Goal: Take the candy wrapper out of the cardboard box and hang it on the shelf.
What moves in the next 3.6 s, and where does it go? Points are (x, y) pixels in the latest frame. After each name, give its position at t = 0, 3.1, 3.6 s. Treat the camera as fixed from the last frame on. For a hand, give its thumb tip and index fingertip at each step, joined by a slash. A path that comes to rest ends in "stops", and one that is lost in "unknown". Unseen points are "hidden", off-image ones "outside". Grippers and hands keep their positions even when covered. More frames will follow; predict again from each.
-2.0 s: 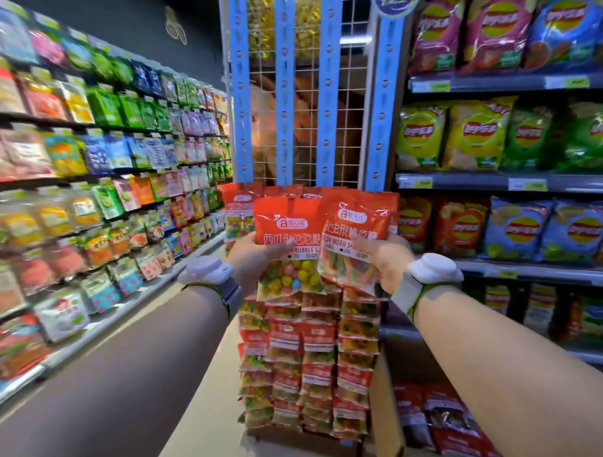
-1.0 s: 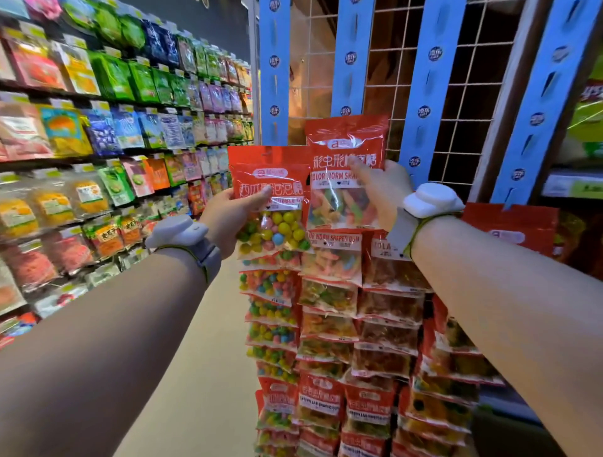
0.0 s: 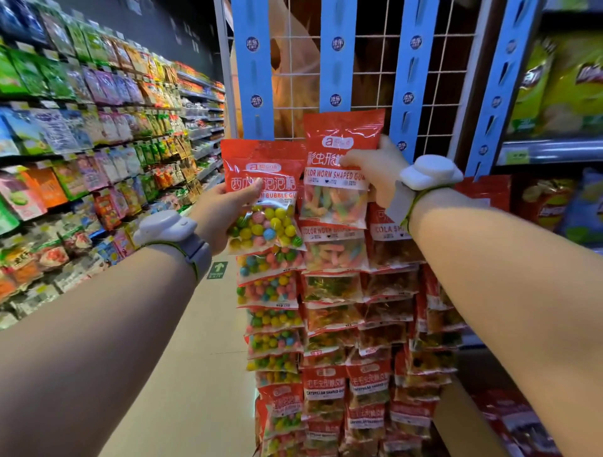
red watermelon bubble gum bag: (264, 196) (259, 164) (256, 156)
red gummy worm bag: (339, 170) (334, 173) (332, 154)
left hand: (266, 181)/(261, 187) (259, 129)/(240, 154) (258, 128)/(244, 154)
right hand: (339, 159)/(349, 145) (336, 135)/(346, 155) (336, 118)/(344, 138)

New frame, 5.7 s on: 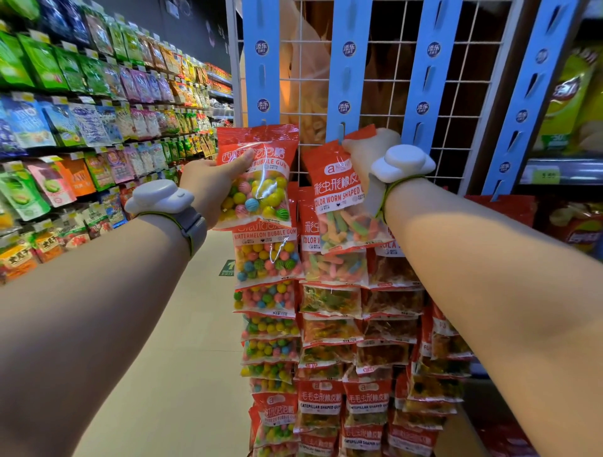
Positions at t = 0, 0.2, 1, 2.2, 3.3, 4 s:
red watermelon bubble gum bag: (256, 177) (254, 178) (244, 166) (253, 187) (276, 202) hidden
left hand: (255, 148)/(248, 173) (253, 151)/(246, 170) (250, 150)/(247, 158) (249, 168)/(250, 182) (433, 235)/(366, 180) outside

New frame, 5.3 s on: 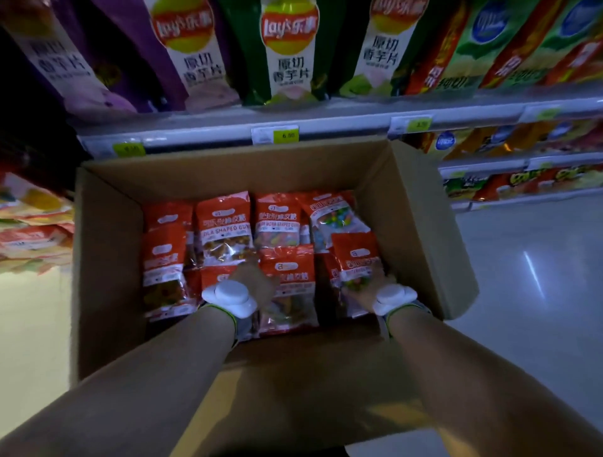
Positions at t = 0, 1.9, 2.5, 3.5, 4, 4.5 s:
red watermelon bubble gum bag: (358, 269) (218, 284) (161, 271) hidden hidden hidden
red gummy worm bag: (286, 288) (278, 282) (272, 265) hidden hidden hidden
left hand: (282, 274)/(266, 259) (215, 265)/(208, 270) (160, 231)/(162, 247) unknown
right hand: (339, 288)/(370, 270) (275, 281)/(292, 278) (273, 275)/(277, 265) unknown

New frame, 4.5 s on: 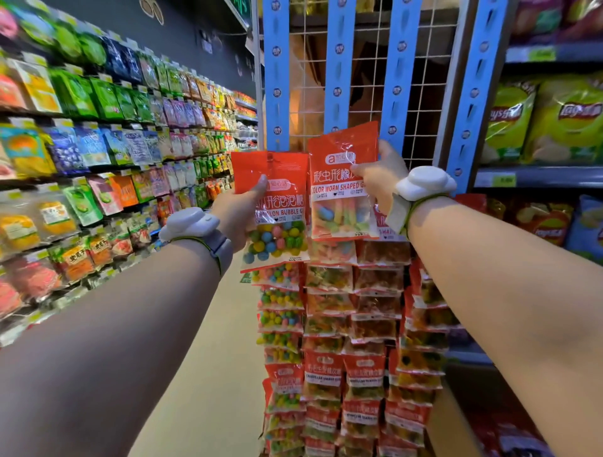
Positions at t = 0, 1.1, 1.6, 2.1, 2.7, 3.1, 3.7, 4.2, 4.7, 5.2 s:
red watermelon bubble gum bag: (272, 209) hidden (277, 162) (277, 154) (278, 144) (275, 157) (276, 156) (276, 156) hidden hidden
red gummy worm bag: (344, 182) (337, 148) (337, 160) (336, 161) (337, 161) (335, 159) (334, 160) (334, 160) hidden hidden
right hand: (353, 164)/(358, 146) (344, 126)/(348, 132) (345, 136)/(344, 141) (346, 134)/(346, 138) (344, 135)/(346, 138) (341, 137)/(339, 145) (382, 176)/(399, 177) (592, 285)/outside outside outside

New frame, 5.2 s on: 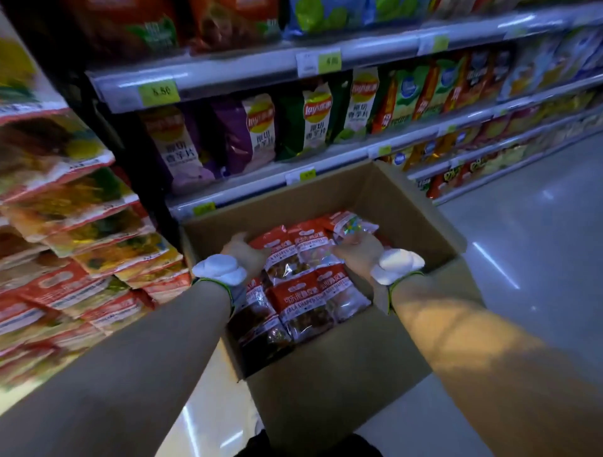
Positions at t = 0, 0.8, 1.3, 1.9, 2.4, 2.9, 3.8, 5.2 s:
red cola gummy bag: (303, 306) (306, 302) (316, 297) (245, 284) (216, 286) (215, 297) (319, 376) hidden
red combination fudge bag: hidden (248, 292) (248, 292) (247, 283) (245, 277) (265, 287) (389, 314) hidden
left hand: (269, 246)/(249, 236) (296, 309)/(288, 311) (303, 297)/(303, 311) (244, 271)/(223, 270) (214, 275)/(196, 274) (214, 284)/(191, 285) (307, 339)/(283, 331) unknown
right hand: (334, 247)/(351, 255) (309, 299)/(317, 301) (321, 297)/(323, 298) (267, 277)/(270, 283) (248, 295)/(257, 293) (274, 281)/(283, 274) (395, 326)/(386, 299) unknown

